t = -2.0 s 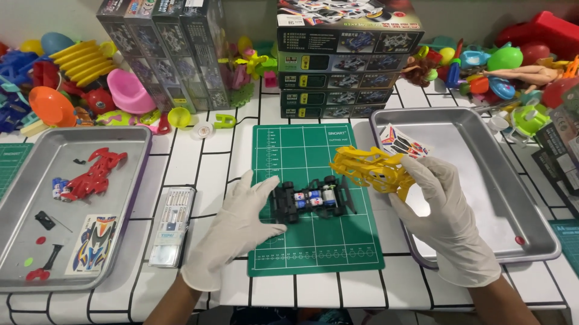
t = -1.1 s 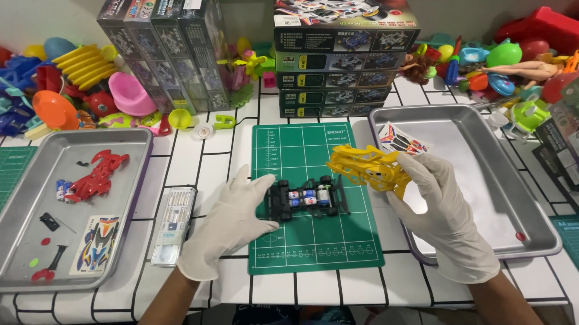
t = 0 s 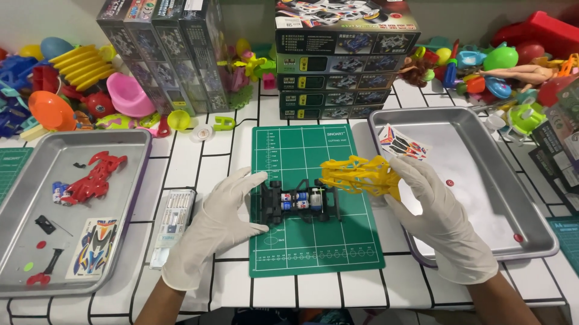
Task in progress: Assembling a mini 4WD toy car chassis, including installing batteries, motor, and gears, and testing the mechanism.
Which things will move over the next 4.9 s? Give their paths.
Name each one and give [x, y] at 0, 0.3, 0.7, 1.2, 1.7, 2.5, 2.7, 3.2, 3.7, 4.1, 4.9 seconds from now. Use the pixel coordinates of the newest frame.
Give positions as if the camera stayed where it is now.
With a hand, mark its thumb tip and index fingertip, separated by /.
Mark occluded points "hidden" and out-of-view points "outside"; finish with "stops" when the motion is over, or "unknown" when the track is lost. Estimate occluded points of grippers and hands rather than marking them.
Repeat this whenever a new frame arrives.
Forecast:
yellow toy car body shell: [361, 176] [356, 176] [356, 176] [357, 176] [366, 168] [373, 166] [373, 165] [363, 168] [360, 168] [362, 168] [302, 199]
black toy car chassis with batteries: [298, 201] [301, 204] [300, 205] [298, 205] [295, 209] [294, 209] [294, 208] [293, 211] [292, 214] [296, 220] [295, 235]
left hand: [276, 235]/[264, 176] [269, 232]/[267, 182] [270, 233]/[266, 184] [267, 230]/[263, 184] [269, 243]/[258, 193] [262, 237]/[256, 191] [260, 234]/[256, 188] [263, 236]/[256, 191] [261, 240]/[257, 196] [259, 244]/[269, 198] [257, 234]/[274, 213]
right hand: [385, 193]/[388, 157] [392, 192]/[393, 160] [391, 192]/[393, 162] [392, 192]/[394, 161] [397, 193]/[408, 156] [403, 189]/[418, 156] [402, 189]/[417, 155] [398, 192]/[408, 156] [399, 190]/[407, 157] [397, 191]/[405, 156] [346, 257]/[345, 198]

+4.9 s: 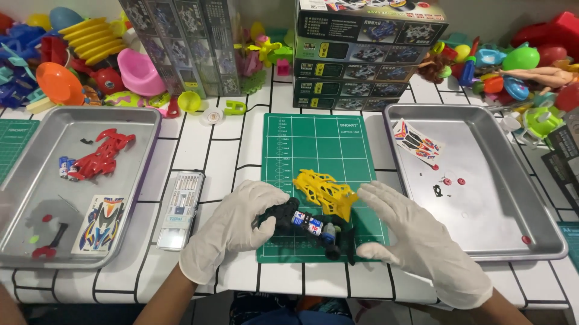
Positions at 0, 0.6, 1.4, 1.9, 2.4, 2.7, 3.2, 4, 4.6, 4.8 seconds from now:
black toy car chassis with batteries: [308, 225] [319, 207] [321, 201] [323, 204] [324, 203] [311, 227] [317, 235] [317, 234] stops
left hand: [270, 222]/[287, 201] [285, 179]/[274, 204] [296, 194]/[284, 215] [293, 192]/[271, 218] [299, 210]/[290, 221] [283, 244]/[287, 204] [285, 266]/[287, 203] [282, 262]/[284, 202] [279, 260]/[280, 199] [277, 260]/[279, 197]
right hand: [359, 250]/[360, 191] [347, 227]/[337, 215] [351, 209]/[352, 202] [362, 210]/[356, 210] [365, 212]/[355, 203] [346, 224]/[347, 210] [372, 251]/[349, 236] [350, 260]/[361, 222] [352, 261]/[359, 205] [355, 260]/[359, 206]

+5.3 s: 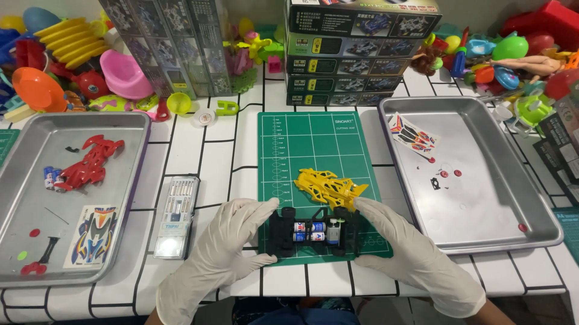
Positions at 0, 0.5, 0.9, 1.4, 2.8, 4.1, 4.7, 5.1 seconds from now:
yellow toy car body shell: [329, 189] [329, 189] [329, 189] [325, 186] [393, 201] [369, 175] [349, 173] [349, 173]
black toy car chassis with batteries: [312, 232] [311, 231] [307, 234] [309, 232] [308, 223] [308, 222] [307, 217] [313, 198]
left hand: [277, 261]/[274, 201] [276, 260]/[272, 202] [276, 268]/[272, 207] [282, 268]/[274, 206] [275, 250]/[273, 193] [275, 247]/[271, 192] [283, 246]/[268, 197] [274, 193]/[260, 223]
right hand: [357, 260]/[357, 203] [358, 254]/[358, 202] [354, 238]/[349, 198] [356, 198]/[348, 162] [439, 222]/[440, 171] [383, 202]/[403, 200] [346, 240]/[334, 198] [359, 199]/[349, 185]

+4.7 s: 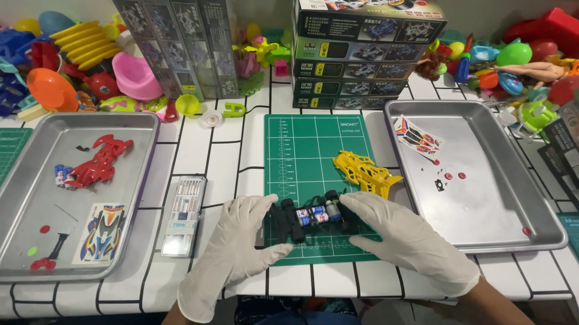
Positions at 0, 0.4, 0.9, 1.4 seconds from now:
black toy car chassis with batteries: [314, 217] [321, 197] [324, 191] [324, 193]
left hand: [291, 245]/[276, 196] [283, 191]/[269, 221] [294, 206]/[265, 227] [305, 206]/[275, 223]
right hand: [352, 239]/[341, 198] [366, 199]/[356, 185] [377, 189]/[366, 186] [373, 192]/[363, 188]

